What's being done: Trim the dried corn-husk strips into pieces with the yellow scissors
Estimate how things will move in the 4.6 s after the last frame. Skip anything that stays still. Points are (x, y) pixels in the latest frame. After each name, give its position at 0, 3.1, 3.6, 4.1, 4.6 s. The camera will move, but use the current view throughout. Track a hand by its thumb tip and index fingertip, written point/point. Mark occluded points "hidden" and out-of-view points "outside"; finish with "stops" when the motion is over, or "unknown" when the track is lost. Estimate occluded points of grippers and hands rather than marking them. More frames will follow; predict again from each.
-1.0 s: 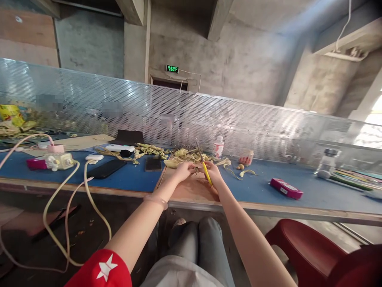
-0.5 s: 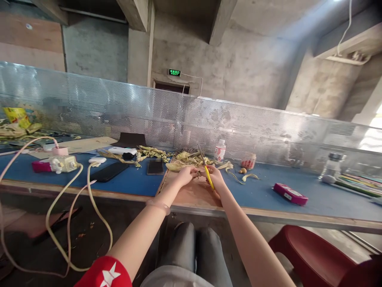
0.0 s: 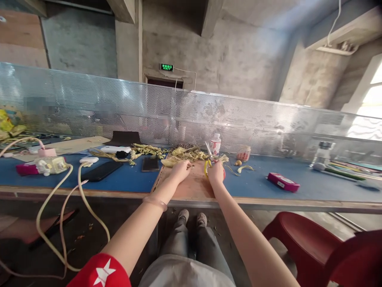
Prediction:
yellow and red scissors: (211, 159) (223, 177) stops
right hand: (209, 165)/(214, 160) (195, 258)/(198, 258) (204, 165)/(204, 163) (200, 167)/(198, 165) (198, 168)/(197, 168)

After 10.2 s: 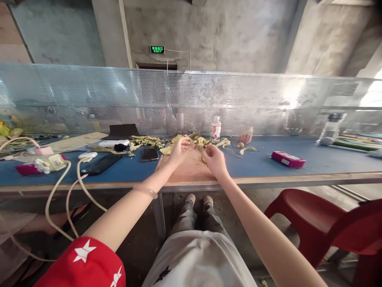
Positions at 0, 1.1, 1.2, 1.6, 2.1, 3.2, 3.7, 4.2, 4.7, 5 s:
left hand: (194, 146)/(191, 139) (200, 153)/(203, 147) (200, 152)/(202, 146) (197, 151)/(202, 144) (198, 152)/(203, 146) (197, 151)/(199, 148) (197, 152)/(199, 150) (198, 151)/(200, 144) (199, 152)/(201, 147) (197, 153)/(201, 149)

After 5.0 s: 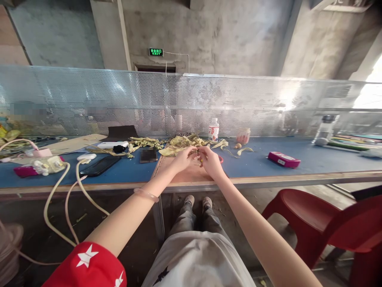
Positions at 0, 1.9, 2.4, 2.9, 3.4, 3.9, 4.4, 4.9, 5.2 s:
yellow and red scissors: (220, 160) (212, 144) (210, 147) (212, 147) (212, 145) (208, 148) (207, 148) (211, 147) (206, 148)
small dried corn-husk strip: (197, 151) (186, 144) (192, 143) (191, 137) (191, 135) (191, 137) (187, 140) (191, 135) (191, 133)
left hand: (196, 155)/(200, 151) (187, 143)/(188, 144) (193, 140)/(193, 139) (188, 135)/(189, 134) (189, 135)/(191, 133) (189, 137)/(189, 135) (185, 135)/(189, 135) (188, 135)/(189, 133) (189, 135)/(190, 130)
right hand: (201, 153)/(196, 150) (207, 153)/(213, 150) (207, 153)/(212, 150) (209, 151)/(213, 151) (209, 150)/(212, 150) (205, 153)/(209, 151) (205, 155)/(208, 152) (208, 151)/(211, 149) (204, 156)/(207, 152)

